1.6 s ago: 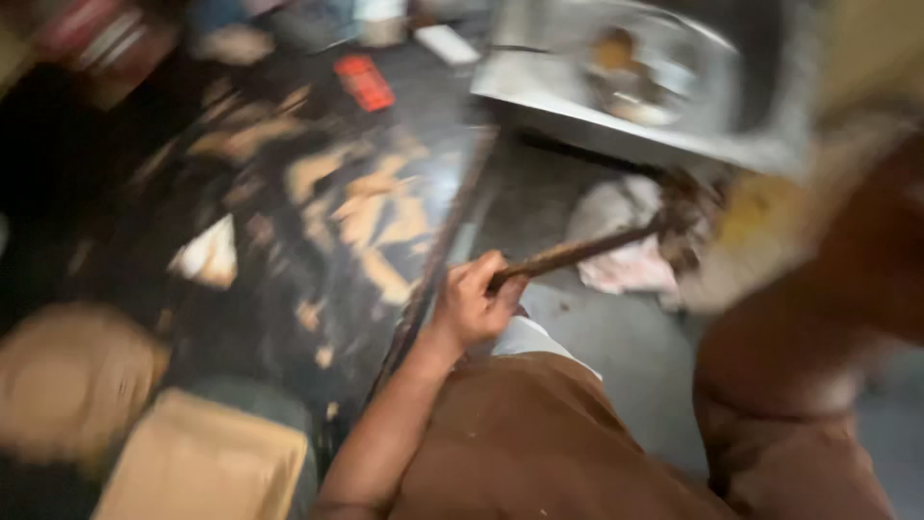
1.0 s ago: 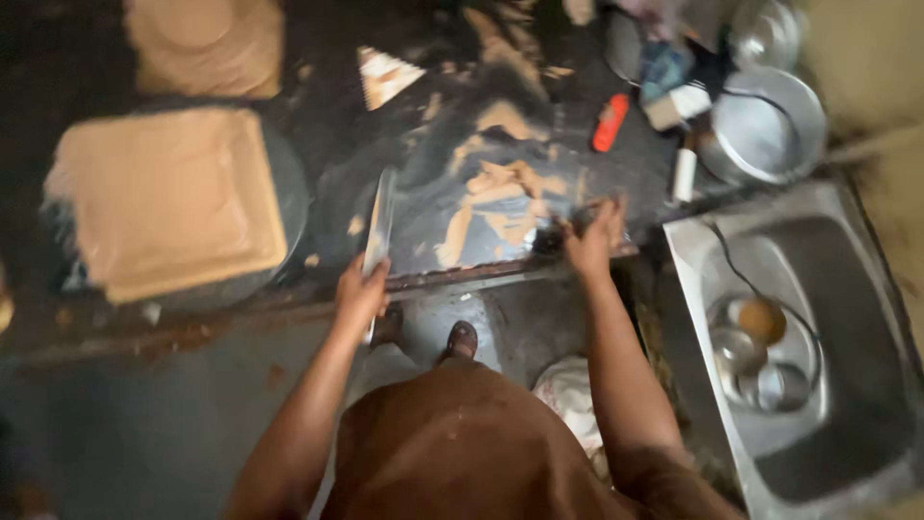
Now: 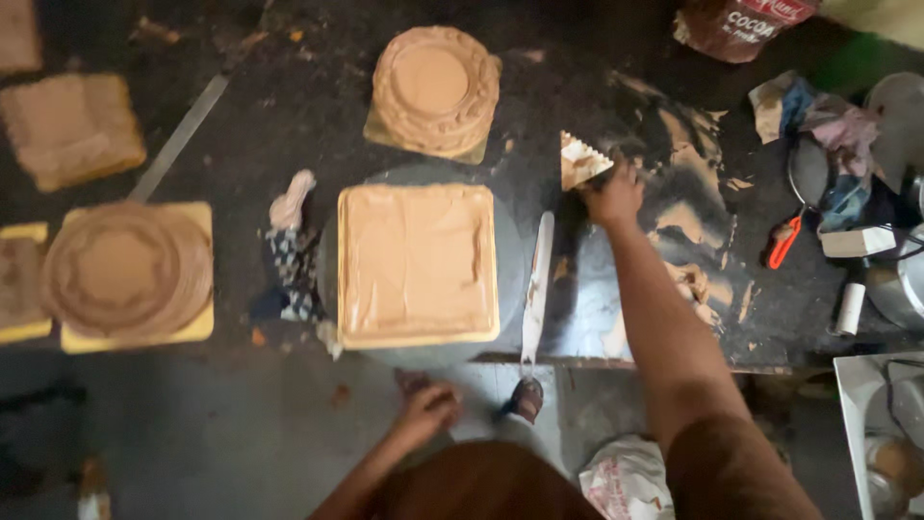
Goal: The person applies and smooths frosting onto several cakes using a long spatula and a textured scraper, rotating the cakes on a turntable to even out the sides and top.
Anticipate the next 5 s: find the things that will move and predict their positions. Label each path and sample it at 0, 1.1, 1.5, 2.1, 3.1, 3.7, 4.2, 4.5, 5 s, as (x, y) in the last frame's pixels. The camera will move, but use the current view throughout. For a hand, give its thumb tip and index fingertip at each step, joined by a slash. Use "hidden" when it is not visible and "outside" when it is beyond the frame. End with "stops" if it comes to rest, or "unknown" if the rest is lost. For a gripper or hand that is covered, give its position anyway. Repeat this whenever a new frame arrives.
long metal spatula: (537, 289) (540, 263) (571, 269) (565, 310) (592, 276) (639, 279) (600, 306) (649, 300) (648, 293)
white triangular serrated scraper: (580, 160) (451, 377) (504, 346) (528, 300) (461, 346) (471, 350) (493, 346) stops
left hand: (456, 399)/(461, 393) (461, 417)/(458, 416) (483, 377)/(485, 376) (513, 318)/(513, 324) (439, 379)/(440, 377) (451, 381)/(452, 380) (473, 379)/(474, 381) stops
right hand: (578, 189)/(619, 156) (515, 337)/(547, 289) (573, 328)/(578, 311) (574, 372)/(577, 354) (586, 337)/(592, 299) (624, 338)/(630, 318) (610, 348)/(602, 363) (637, 357)/(648, 326) (631, 353)/(632, 328)

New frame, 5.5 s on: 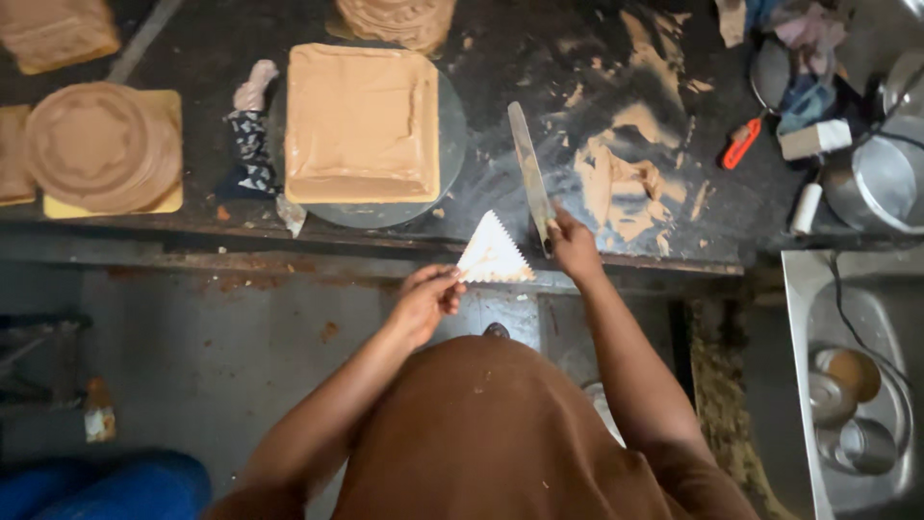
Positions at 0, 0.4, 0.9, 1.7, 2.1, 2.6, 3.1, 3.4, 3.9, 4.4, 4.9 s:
long metal spatula: (530, 175) (519, 163) (527, 183) (489, 91) stops
white triangular serrated scraper: (492, 254) (549, 223) (624, 280) (602, 244) (566, 197) (542, 172) (490, 116) (482, 107) (466, 124) (488, 192) (519, 139)
square frosted cake on gold board: (362, 124) (362, 124) (362, 124) (371, 130) (376, 133) (364, 133) (374, 140) stops
left hand: (451, 277)/(455, 275) (509, 260)/(515, 262) (555, 250)/(562, 266) (457, 214)/(449, 208) (329, 244)/(339, 231) (318, 226)/(329, 216) (357, 227)/(290, 193) (376, 233)/(288, 197) (376, 231)/(290, 199) (372, 227)/(288, 191) (368, 228)/(283, 188)
right hand: (550, 227)/(554, 203) (544, 243)/(538, 240) (622, 298)/(623, 281) (609, 267)/(612, 252) (574, 227)/(575, 212) (546, 206)/(543, 198) (500, 150)/(497, 140) (492, 139)/(489, 127) (472, 158)/(469, 162) (515, 223)/(507, 218) (531, 183)/(531, 192)

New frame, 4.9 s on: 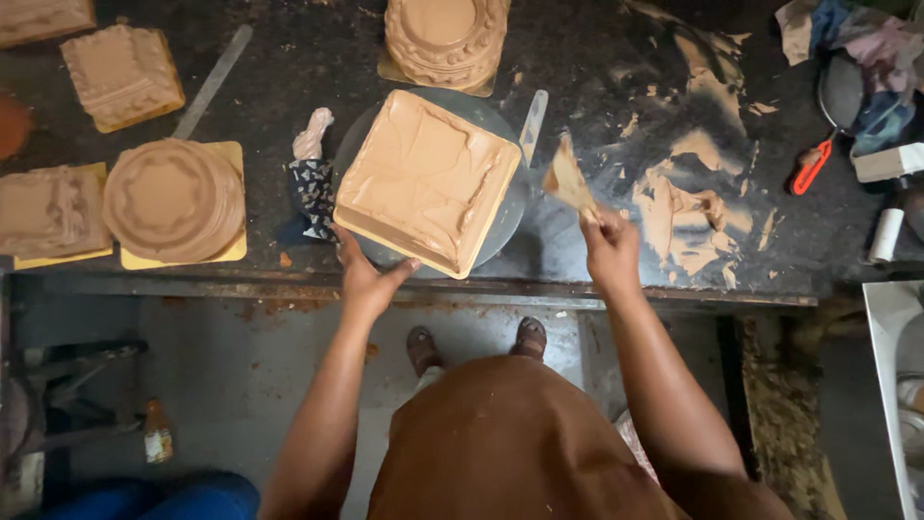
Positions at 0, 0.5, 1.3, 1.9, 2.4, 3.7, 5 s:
white triangular serrated scraper: (567, 176) (538, 156) (590, 212) (545, 152) (507, 197) (555, 175) (494, 216)
left hand: (414, 265)/(331, 225) (414, 266)/(329, 225) (413, 263)/(327, 224) (416, 262)/(331, 222) (417, 263)/(330, 226) (381, 254)/(378, 239) (395, 260)/(393, 250)
right hand: (579, 220)/(578, 229) (552, 191)/(545, 183) (602, 258)/(596, 234) (562, 188)/(556, 186) (525, 235)/(521, 235) (572, 212)/(568, 203) (509, 254)/(503, 240)

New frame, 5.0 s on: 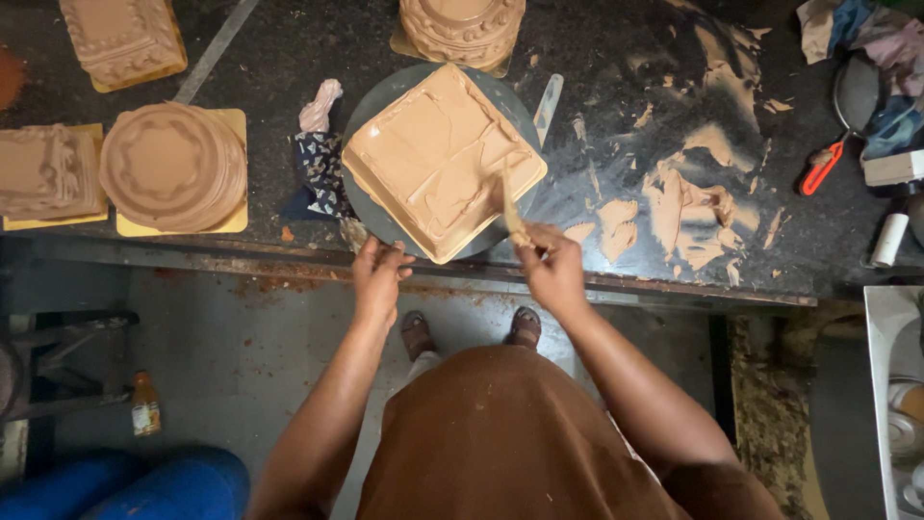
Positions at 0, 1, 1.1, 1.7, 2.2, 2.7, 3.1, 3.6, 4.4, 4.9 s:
white triangular serrated scraper: (507, 204) (575, 263) (571, 274) (560, 135) (534, 177) (489, 279) (546, 254) (586, 158) (493, 252) (631, 258)
left hand: (402, 245)/(400, 234) (423, 250)/(335, 205) (429, 252)/(337, 199) (435, 250)/(342, 198) (435, 249)/(347, 198) (436, 248)/(352, 197) (436, 247)/(350, 196) (435, 247)/(349, 197) (437, 247)/(348, 197) (412, 247)/(331, 176)
right hand: (520, 244)/(515, 229) (594, 289)/(588, 272) (594, 291)/(589, 279) (575, 175)/(574, 158) (550, 216)/(542, 207) (526, 301)/(516, 292) (578, 282)/(570, 271) (601, 203)/(595, 195) (515, 283)/(506, 268) (626, 277)/(626, 261)

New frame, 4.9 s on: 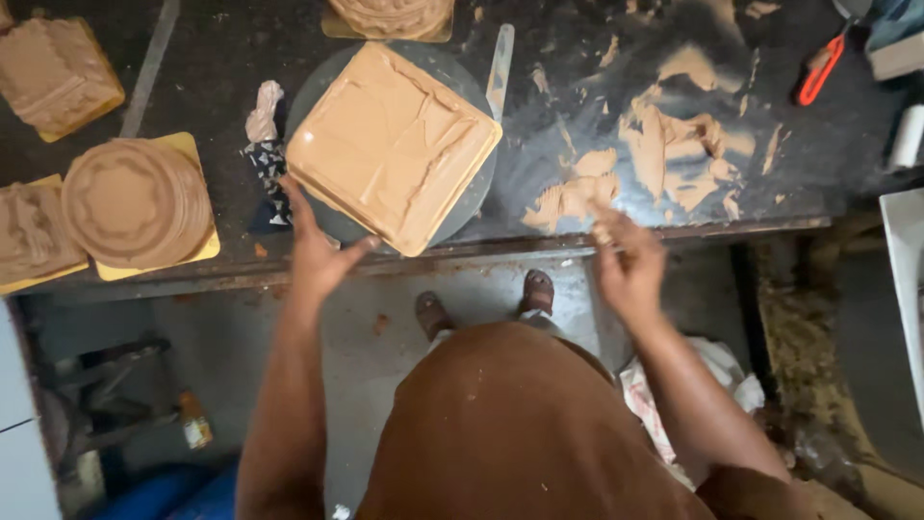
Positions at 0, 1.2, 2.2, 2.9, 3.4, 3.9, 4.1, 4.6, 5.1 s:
white triangular serrated scraper: (601, 217) (527, 163) (498, 157) (425, 245) (539, 202) (581, 235) (562, 159) (512, 132) (498, 151)
left hand: (377, 240)/(279, 182) (336, 231)/(337, 225) (376, 247)/(373, 243) (378, 252)/(374, 245) (399, 264)/(397, 257) (330, 238)/(370, 231) (339, 228)/(356, 218) (355, 235)/(360, 220) (366, 237)/(370, 225)
right hand: (599, 237)/(596, 220) (556, 205)/(550, 185) (508, 195)/(500, 179) (454, 274)/(438, 257) (564, 254)/(553, 231) (608, 270)/(601, 247) (588, 208)/(587, 186) (543, 174)/(540, 153) (516, 200)/(512, 173)

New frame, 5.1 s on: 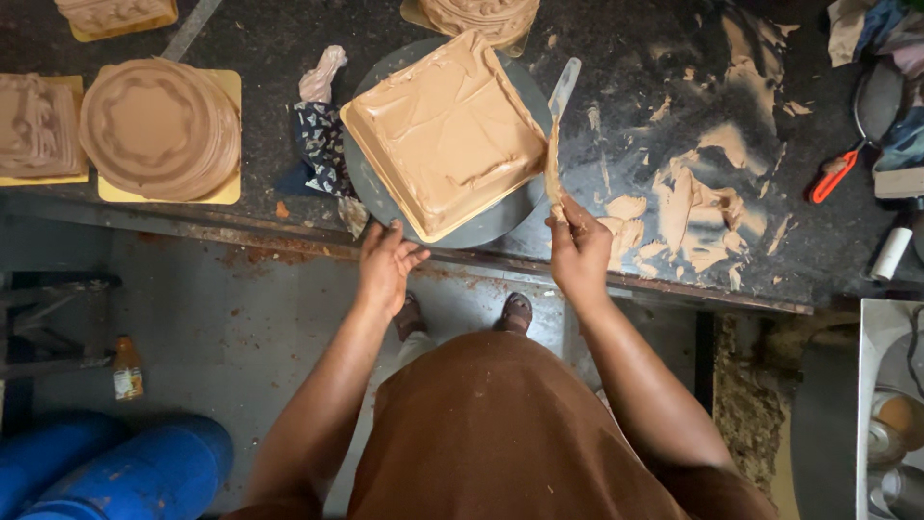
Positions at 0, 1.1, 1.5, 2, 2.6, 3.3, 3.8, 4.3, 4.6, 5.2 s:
white triangular serrated scraper: (553, 168) (505, 241) (590, 294) (577, 216) (566, 180) (596, 167) (709, 72) stops
left hand: (397, 222)/(402, 210) (413, 230)/(415, 231) (383, 229)/(387, 224) (347, 217)/(381, 216) (365, 228)/(389, 225) (367, 232)/(392, 233) (406, 230)/(353, 186) (414, 222)/(338, 185) stops
right hand: (556, 219)/(558, 192) (545, 284)/(533, 268) (609, 332)/(598, 307) (598, 266)/(600, 243) (586, 228)/(588, 205) (610, 218)/(602, 212) (585, 113)/(591, 112) (547, 102)/(559, 102) (546, 104)/(558, 107) (547, 129)/(548, 130)

